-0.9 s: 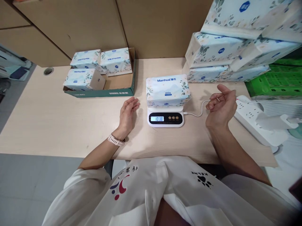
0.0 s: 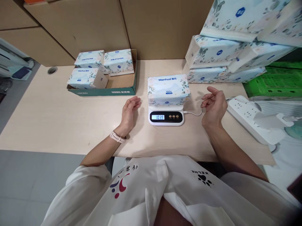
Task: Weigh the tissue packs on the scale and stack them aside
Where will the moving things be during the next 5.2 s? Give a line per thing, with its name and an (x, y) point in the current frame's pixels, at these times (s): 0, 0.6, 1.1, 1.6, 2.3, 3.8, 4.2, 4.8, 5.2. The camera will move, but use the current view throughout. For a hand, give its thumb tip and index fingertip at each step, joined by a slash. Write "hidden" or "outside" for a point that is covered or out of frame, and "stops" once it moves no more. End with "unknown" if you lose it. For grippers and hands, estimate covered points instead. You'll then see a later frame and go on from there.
floral tissue pack: (168, 89) (168, 89) (168, 89) (168, 89) (168, 89) hidden (253, 80) (169, 88) (169, 89)
left hand: (134, 99)/(137, 98) (134, 99)/(142, 98) (134, 99)/(141, 98) (126, 99)/(131, 101) (126, 101)/(129, 103) (268, 223)/(291, 189) (198, 123)/(202, 90) (157, 103)/(158, 96) (140, 96)/(141, 92)
right hand: (221, 89)/(207, 90) (216, 90)/(202, 91) (217, 90)/(202, 89) (247, 90)/(228, 85) (258, 93)/(234, 86) unknown

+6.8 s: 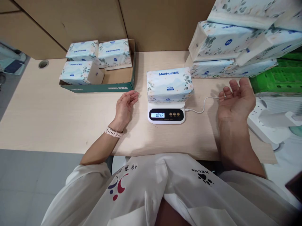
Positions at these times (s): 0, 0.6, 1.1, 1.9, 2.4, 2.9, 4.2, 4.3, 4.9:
floral tissue pack: (169, 85) (169, 85) (169, 85) (110, 69) (111, 72) stops
left hand: (131, 94)/(133, 92) (130, 94)/(133, 93) (130, 92)/(134, 92) (96, 64)/(90, 58) (109, 71)/(106, 61) outside unknown
right hand: (243, 84)/(241, 80) (242, 84)/(240, 80) (241, 82)/(237, 77) (114, 71)/(122, 54) (182, 47)/(187, 20) unknown

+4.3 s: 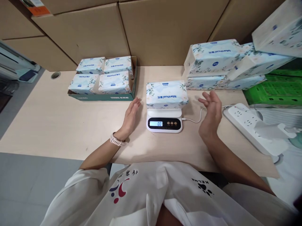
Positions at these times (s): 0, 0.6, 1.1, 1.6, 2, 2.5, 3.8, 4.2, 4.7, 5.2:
floral tissue pack: (212, 58) (212, 58) (212, 58) (212, 58) (212, 58) (212, 58) (212, 58) (208, 59) (172, 91) (167, 96)
left hand: (138, 103)/(139, 98) (135, 102)/(137, 100) (136, 103)/(138, 101) (137, 103)/(139, 101) (137, 103)/(139, 101) (139, 101)/(144, 94) (124, 51)/(115, 36) (184, 41)/(188, 44) (153, 91)/(157, 78) (134, 102)/(136, 99)
right hand: (210, 104)/(208, 91) (197, 104)/(194, 98) (198, 104)/(194, 100) (199, 103)/(195, 99) (199, 103)/(195, 100) (202, 101)/(194, 95) (148, 54)/(150, 34) (243, 51)/(237, 48) (191, 107)/(190, 89) (210, 103)/(204, 94)

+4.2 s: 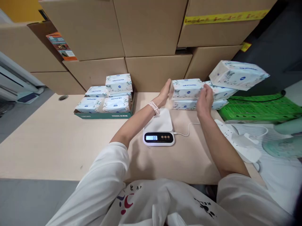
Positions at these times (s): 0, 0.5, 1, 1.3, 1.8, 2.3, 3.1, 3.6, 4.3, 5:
floral tissue pack: (187, 89) (163, 110) (160, 113) (160, 113) (160, 113) (160, 113) (160, 113) (160, 113) (161, 113) (91, 76)
left hand: (169, 78)/(172, 79) (149, 109)/(152, 101) (134, 119)/(135, 117) (133, 119)/(134, 117) (133, 119)/(135, 118) (133, 119)/(135, 118) (132, 119)/(135, 118) (132, 118)/(135, 118) (134, 117)/(138, 115) (70, 73)/(77, 68)
right hand: (206, 85)/(204, 83) (178, 121)/(177, 108) (192, 119)/(188, 112) (193, 120)/(187, 113) (190, 121)/(182, 114) (192, 121)/(183, 114) (191, 121)/(182, 115) (190, 121)/(180, 116) (185, 122)/(177, 115) (89, 86)/(99, 70)

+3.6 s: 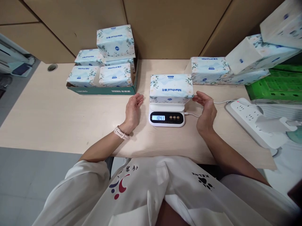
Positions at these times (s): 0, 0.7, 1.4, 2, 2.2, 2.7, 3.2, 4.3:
floral tissue pack: (171, 89) (171, 89) (68, 28) (74, 44) stops
floral tissue pack: (209, 70) (209, 70) (209, 70) (209, 70) (209, 70) (198, 70) (177, 80) (169, 88)
left hand: (135, 95)/(139, 95) (137, 94)/(142, 91) (29, 17)/(39, 6) (55, 6)/outside (138, 14)/(138, 3) (187, 53)/(190, 62) (159, 88)/(159, 74) (131, 97)/(136, 98)
right hand: (212, 100)/(196, 93) (203, 101)/(191, 91) (63, 40)/(76, 11) (169, 47)/(165, 33) (225, 58)/(220, 53) unknown

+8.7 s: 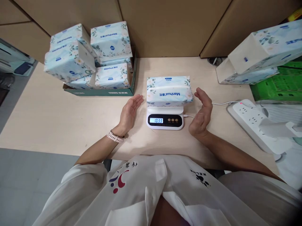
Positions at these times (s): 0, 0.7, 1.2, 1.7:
floral tissue pack: (169, 91) (169, 91) (169, 91) (160, 77)
left hand: (132, 98)/(140, 96) (133, 98)/(139, 97) (133, 98)/(140, 95) (147, 93)/(138, 63)
right hand: (198, 116)/(198, 89) (198, 120)/(199, 90) (198, 111)/(199, 87) (172, 99)/(184, 73)

